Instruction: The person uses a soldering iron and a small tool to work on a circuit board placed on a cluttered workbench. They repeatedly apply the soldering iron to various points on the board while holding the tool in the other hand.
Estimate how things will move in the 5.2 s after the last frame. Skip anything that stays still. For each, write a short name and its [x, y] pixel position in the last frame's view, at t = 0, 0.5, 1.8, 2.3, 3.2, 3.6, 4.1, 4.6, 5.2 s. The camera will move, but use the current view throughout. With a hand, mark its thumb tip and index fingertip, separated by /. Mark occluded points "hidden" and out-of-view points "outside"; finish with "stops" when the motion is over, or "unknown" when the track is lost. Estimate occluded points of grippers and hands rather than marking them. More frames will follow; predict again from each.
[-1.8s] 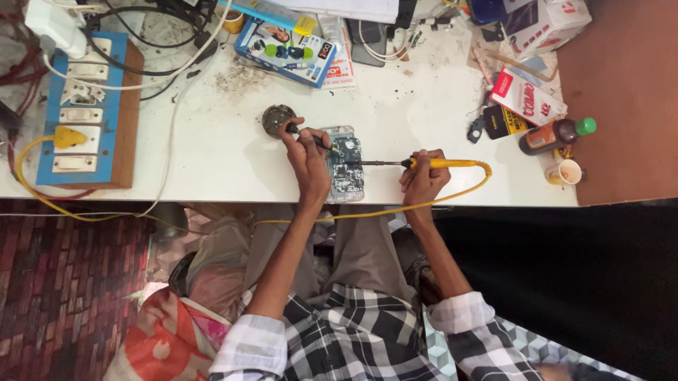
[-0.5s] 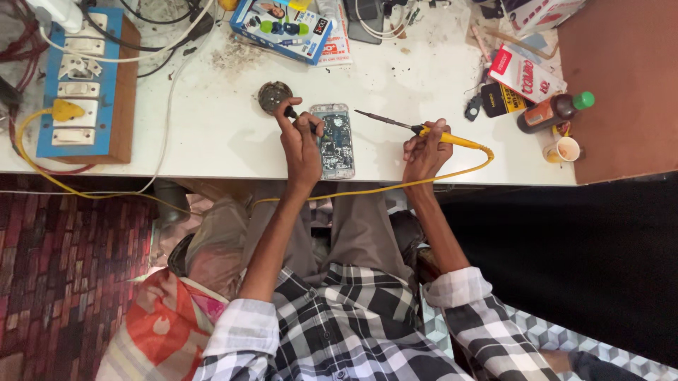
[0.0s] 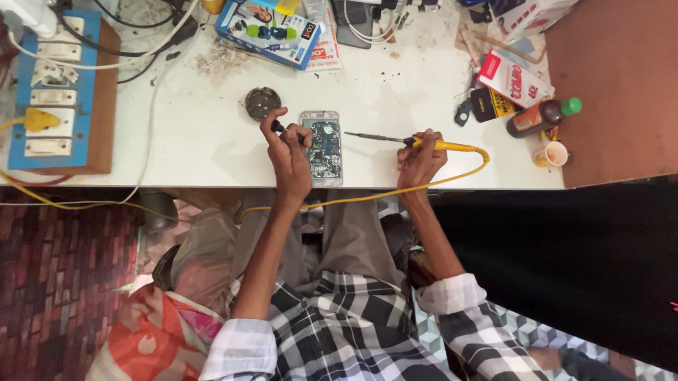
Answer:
yellow soldering iron: [415, 142] [412, 142] [408, 146] [407, 150] [414, 155] [411, 155] [404, 150] stops
right hand: [433, 130]/[419, 140] [426, 127]/[412, 137] [422, 134]/[409, 144] [421, 136]/[411, 149] [428, 146]/[423, 149] [424, 144]/[419, 158] [416, 139]/[411, 152] stops

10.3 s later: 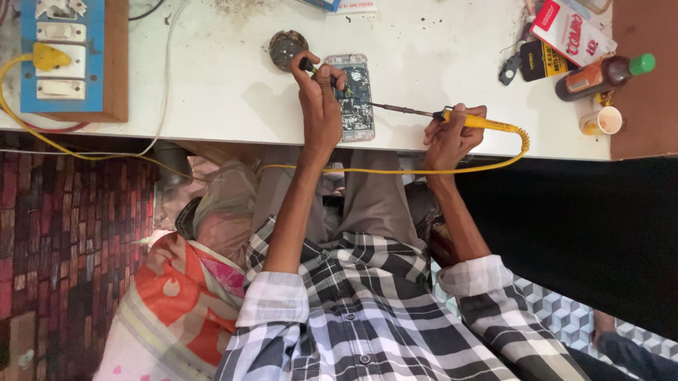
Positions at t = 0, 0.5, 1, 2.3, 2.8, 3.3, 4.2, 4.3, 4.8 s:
yellow soldering iron: [447, 116] [440, 114] [431, 110] [447, 115] [445, 114] [445, 115] [441, 117] [441, 118] [431, 118]
right hand: [463, 104]/[459, 119] [453, 100]/[453, 115] [439, 97]/[440, 110] [459, 102]/[456, 121] [459, 101]/[454, 121] [459, 103]/[455, 122] [449, 104]/[453, 119] [450, 106]/[454, 119] [439, 103]/[442, 118]

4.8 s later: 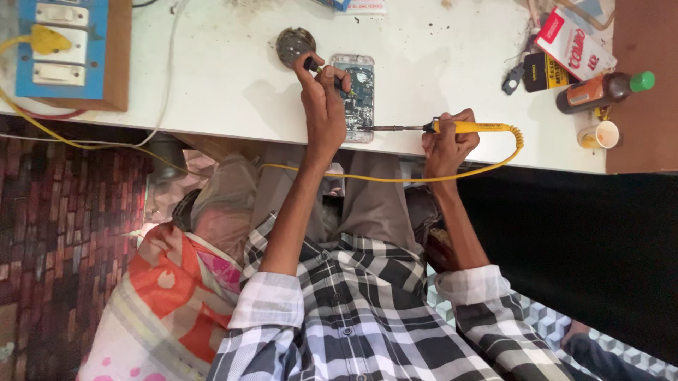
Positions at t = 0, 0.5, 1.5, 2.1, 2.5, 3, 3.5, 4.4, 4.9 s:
yellow soldering iron: [436, 127] [452, 117] [437, 110] [425, 98] [424, 85] [433, 92] [423, 91] [430, 84] [435, 98]
small black and green screwdriver: [327, 76] [309, 87] [320, 86] [318, 84] [320, 86] [317, 86] [317, 80] stops
left hand: [327, 66]/[325, 57] [304, 75]/[303, 66] [320, 77]/[318, 65] [321, 76]/[318, 61] [322, 76]/[318, 62] [317, 77]/[314, 61] [315, 69]/[310, 53] stops
right hand: [446, 113]/[448, 128] [472, 106]/[458, 114] [453, 98]/[444, 114] [434, 81]/[436, 99] [428, 66]/[431, 89] [445, 75]/[442, 94] [426, 71]/[435, 98] [438, 64]/[437, 87] [446, 81]/[443, 106]

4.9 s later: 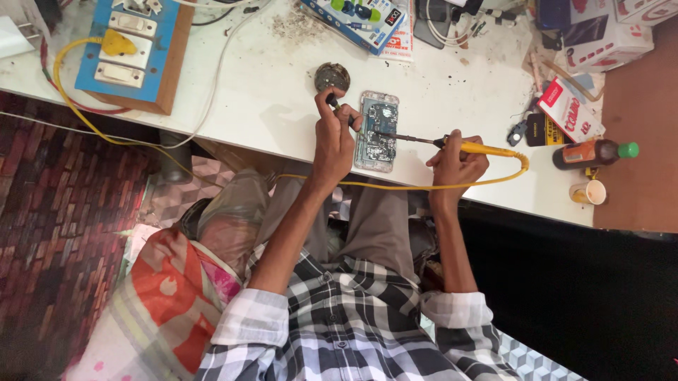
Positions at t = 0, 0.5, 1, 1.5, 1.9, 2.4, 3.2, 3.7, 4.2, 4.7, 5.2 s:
yellow soldering iron: [446, 143] [442, 139] [443, 143] [441, 148] [463, 153] [469, 147] [458, 152] stops
small black and green screwdriver: [343, 113] [343, 113] [343, 113] [343, 113] [339, 102] [350, 100] stops
left hand: [346, 103]/[342, 92] [346, 103]/[342, 91] [345, 104]/[340, 91] [345, 102]/[341, 92] [344, 101]/[340, 88] [355, 88]/[353, 76] [356, 90]/[354, 60] [360, 90]/[359, 62] [361, 89]/[360, 67] stops
right hand: [458, 130]/[452, 150] [452, 125]/[450, 145] [454, 131]/[449, 148] [451, 139]/[444, 151] [476, 141]/[465, 157] [488, 143]/[469, 145] [477, 145]/[460, 155] stops

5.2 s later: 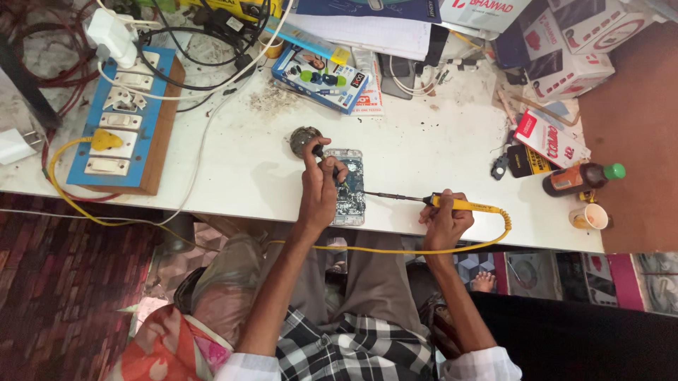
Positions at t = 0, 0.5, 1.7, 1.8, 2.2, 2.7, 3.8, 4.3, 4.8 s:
yellow soldering iron: [435, 201] [435, 199] [437, 200] [437, 199] [436, 201] [434, 202] [429, 201] [431, 190] [419, 193]
left hand: [330, 156]/[330, 142] [332, 156]/[331, 143] [329, 158]/[328, 145] [329, 158]/[328, 146] [327, 157]/[326, 145] [323, 153]/[324, 141] [319, 163]/[317, 149] stops
right hand: [449, 190]/[438, 203] [449, 188]/[437, 200] [450, 188]/[438, 202] [449, 188]/[438, 200] [448, 190]/[440, 206] [445, 190]/[437, 204] [440, 190]/[433, 201] [445, 182]/[433, 194] [432, 180]/[424, 195]

